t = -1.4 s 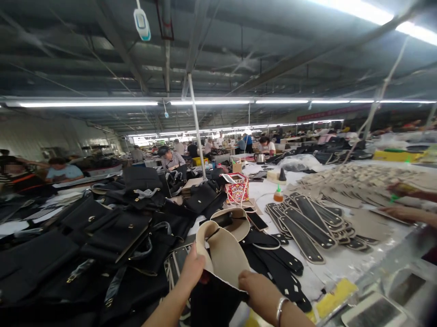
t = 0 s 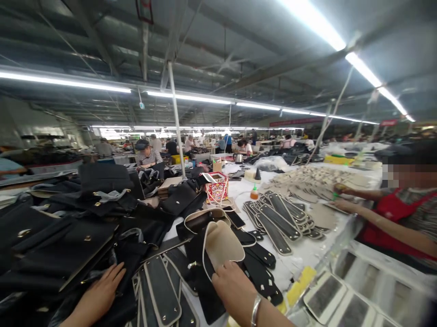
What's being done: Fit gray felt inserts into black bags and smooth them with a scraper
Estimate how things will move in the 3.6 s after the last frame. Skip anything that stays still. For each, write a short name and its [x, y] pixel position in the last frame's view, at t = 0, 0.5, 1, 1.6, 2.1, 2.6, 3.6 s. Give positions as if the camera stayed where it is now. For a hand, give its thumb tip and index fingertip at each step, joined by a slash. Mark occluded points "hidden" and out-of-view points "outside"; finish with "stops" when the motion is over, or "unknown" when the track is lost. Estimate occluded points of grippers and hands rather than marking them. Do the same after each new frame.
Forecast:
black bag with beige lining: [215, 263] [211, 262] [221, 255] outside stops
black bag with beige lining: [124, 272] [124, 272] [112, 265] [186, 285] [200, 290] [194, 298] [200, 291]
right hand: [220, 282]/[218, 285] [230, 275]/[230, 275] [246, 273]/[246, 249] [185, 276]/[205, 234] [221, 269]/[215, 246] [196, 277]/[193, 282] [226, 266]/[221, 267]

